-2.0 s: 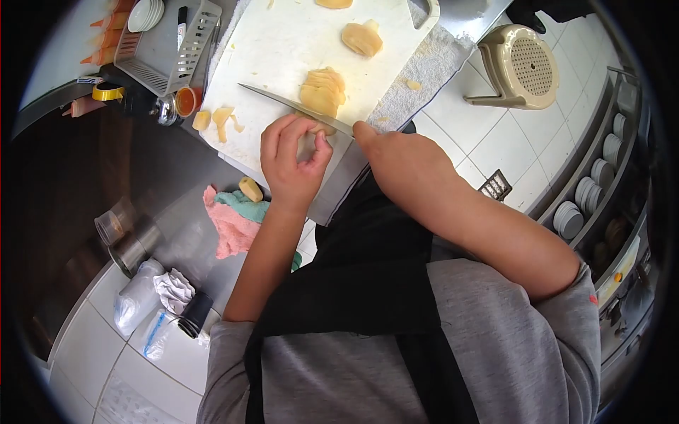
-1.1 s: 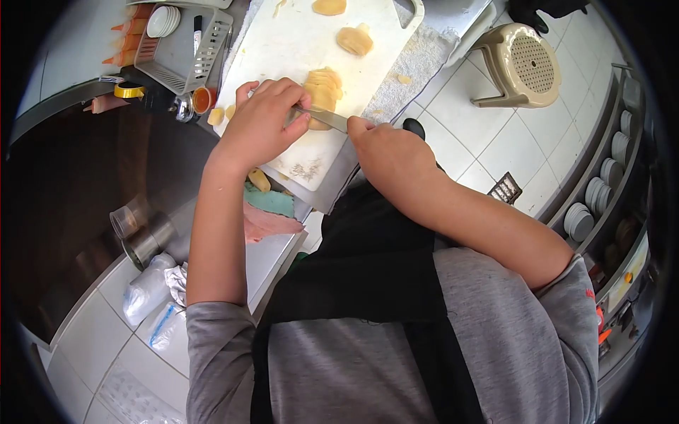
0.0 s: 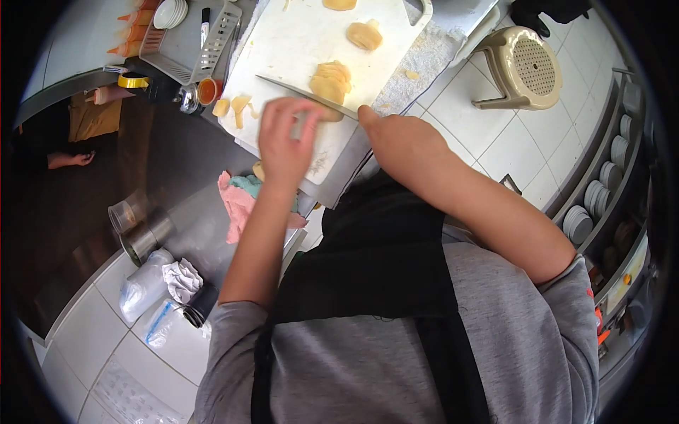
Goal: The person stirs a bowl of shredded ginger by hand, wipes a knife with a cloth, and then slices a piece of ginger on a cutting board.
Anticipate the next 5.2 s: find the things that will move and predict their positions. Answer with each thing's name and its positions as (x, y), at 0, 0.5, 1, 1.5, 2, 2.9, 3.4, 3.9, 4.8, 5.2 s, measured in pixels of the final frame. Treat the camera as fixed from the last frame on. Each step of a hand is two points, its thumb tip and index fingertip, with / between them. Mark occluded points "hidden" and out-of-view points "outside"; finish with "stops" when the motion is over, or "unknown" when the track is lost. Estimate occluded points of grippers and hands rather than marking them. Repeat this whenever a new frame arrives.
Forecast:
steel kitchen knife: (337, 107) (349, 123) (349, 121) (345, 117) (352, 119) (339, 110) (340, 110) (340, 108) (353, 122) (332, 107)
left hand: (320, 108)/(313, 102) (323, 120)/(315, 110) (323, 120)/(314, 110) (324, 119)/(315, 108) (327, 117)/(318, 108) (313, 105)/(310, 93) (316, 93)/(313, 87) (319, 116)/(317, 108) (322, 120)/(317, 109) (324, 119)/(319, 110)
right hand: (381, 138)/(380, 129) (405, 155)/(404, 150) (406, 152)/(406, 144) (401, 149)/(401, 142) (405, 149)/(403, 142) (385, 139)/(385, 127) (384, 142)/(383, 128) (388, 139)/(385, 130) (408, 152)/(407, 146) (378, 135)/(376, 127)

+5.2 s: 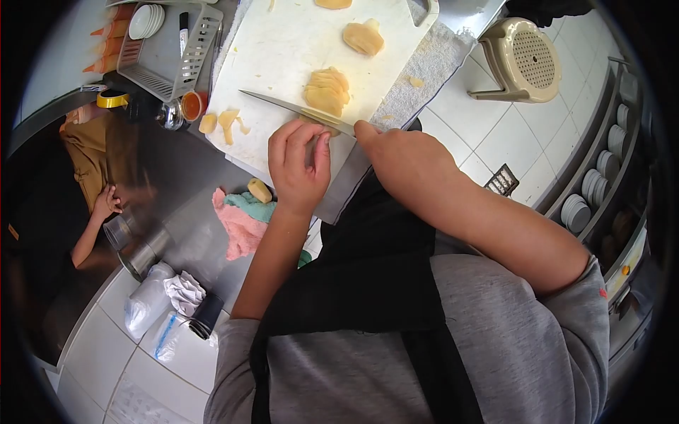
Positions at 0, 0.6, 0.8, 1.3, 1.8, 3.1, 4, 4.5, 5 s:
steel kitchen knife: (331, 122) (330, 124) (330, 125) (333, 123) (349, 141) (329, 123) (330, 127) (332, 127) (334, 134)
left hand: (323, 135)/(317, 126) (307, 131)/(314, 117) (308, 130)/(317, 114) (318, 135)/(315, 123) (320, 137)/(312, 128) (323, 135)/(316, 127) (309, 129)/(302, 116) (312, 129)/(309, 117) (320, 138)/(311, 130)
right hand: (382, 152)/(380, 143) (380, 153)/(378, 143) (380, 154)/(378, 144) (383, 151)/(378, 141) (410, 173)/(409, 167) (383, 154)/(382, 147) (381, 160)/(378, 144) (383, 158)/(379, 145) (394, 166)/(392, 158)

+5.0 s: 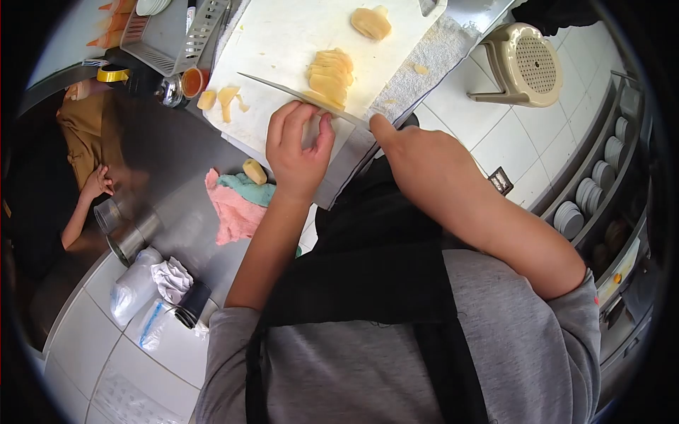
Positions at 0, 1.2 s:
right hand: (397, 148)/(394, 140) (384, 139)/(383, 130)

